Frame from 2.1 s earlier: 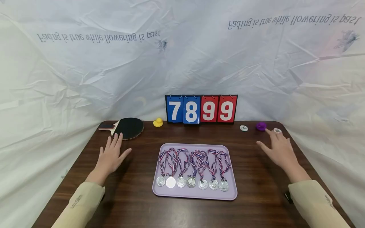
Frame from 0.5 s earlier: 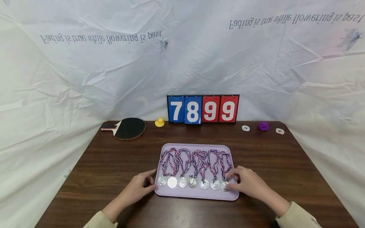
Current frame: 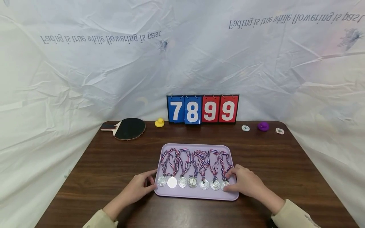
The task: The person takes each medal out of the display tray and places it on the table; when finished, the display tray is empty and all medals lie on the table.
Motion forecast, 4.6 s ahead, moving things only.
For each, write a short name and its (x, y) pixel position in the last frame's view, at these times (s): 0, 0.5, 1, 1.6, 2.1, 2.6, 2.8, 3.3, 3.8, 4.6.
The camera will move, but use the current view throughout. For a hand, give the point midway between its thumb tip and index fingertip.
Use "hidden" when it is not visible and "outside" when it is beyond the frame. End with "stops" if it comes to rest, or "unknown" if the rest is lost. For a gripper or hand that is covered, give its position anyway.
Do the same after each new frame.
silver medal with striped ribbon: (225, 184) (224, 185) (224, 184) (227, 181) (233, 162) (240, 143) (241, 141) (245, 162) (247, 165) (242, 162)
right hand: (228, 187) (228, 187) (228, 186) (230, 179) (238, 161) (246, 142) (247, 140) (248, 161) (250, 165) (242, 164)

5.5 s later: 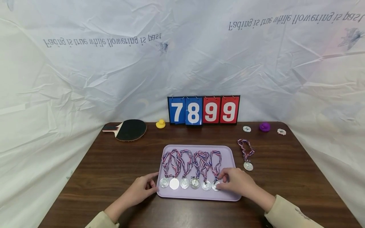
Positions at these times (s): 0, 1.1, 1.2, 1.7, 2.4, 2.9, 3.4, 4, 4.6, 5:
silver medal with striped ribbon: (216, 185) (220, 182) (221, 182) (222, 178) (226, 167) (234, 154) (253, 144) (269, 134) (267, 160) (267, 167)
right hand: (220, 186) (224, 186) (224, 185) (225, 178) (230, 167) (238, 154) (258, 142) (276, 134) (272, 160) (273, 168)

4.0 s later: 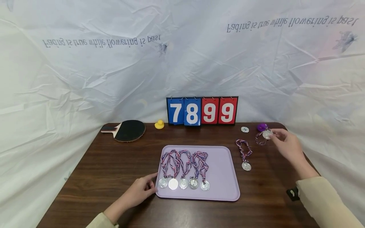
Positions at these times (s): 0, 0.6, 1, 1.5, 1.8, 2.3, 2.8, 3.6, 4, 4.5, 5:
silver medal with striped ribbon: (267, 134) (264, 159) (265, 166) stops
silver medal with striped ribbon: (205, 186) (205, 186) (205, 186) (205, 186) (205, 186) (205, 186) (205, 186) (204, 184) (204, 183) (206, 183) (209, 174)
right hand: (274, 134) (270, 160) (270, 168) (269, 167) (269, 162) (234, 169) (212, 184) (207, 186) (207, 186) (207, 184) (210, 174)

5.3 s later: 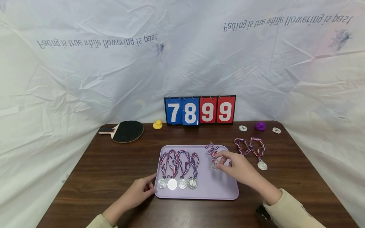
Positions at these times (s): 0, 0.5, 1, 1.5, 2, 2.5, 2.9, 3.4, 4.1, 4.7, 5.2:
silver medal with striped ribbon: (216, 165) (231, 154) (248, 147) (269, 146) (276, 149) (278, 152) (277, 161) (279, 163) stops
right hand: (217, 164) (234, 153) (252, 145) (274, 144) (281, 146) (283, 150) (281, 161) (284, 164) (275, 153) (240, 156) (233, 161)

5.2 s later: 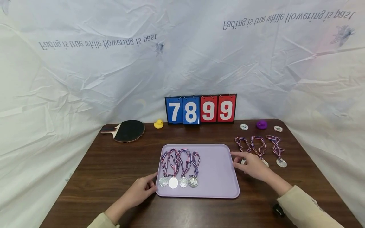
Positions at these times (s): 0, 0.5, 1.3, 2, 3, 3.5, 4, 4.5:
silver medal with striped ribbon: (163, 182) (163, 182) (163, 182) (163, 181) (160, 173) (146, 157) (142, 166) (137, 173)
left hand: (158, 182) (157, 182) (161, 181) (162, 184) (156, 176) (144, 158) (141, 166) (136, 174)

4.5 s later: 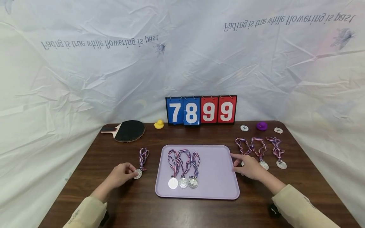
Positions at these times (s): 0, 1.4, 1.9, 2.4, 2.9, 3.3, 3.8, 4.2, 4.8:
silver medal with striped ribbon: (173, 183) (173, 183) (173, 183) (173, 183) (171, 180) (160, 167) (134, 151) (122, 153) (118, 173)
left hand: (136, 174) (169, 186) (171, 186) (171, 186) (168, 179) (156, 167) (129, 151) (117, 153) (114, 173)

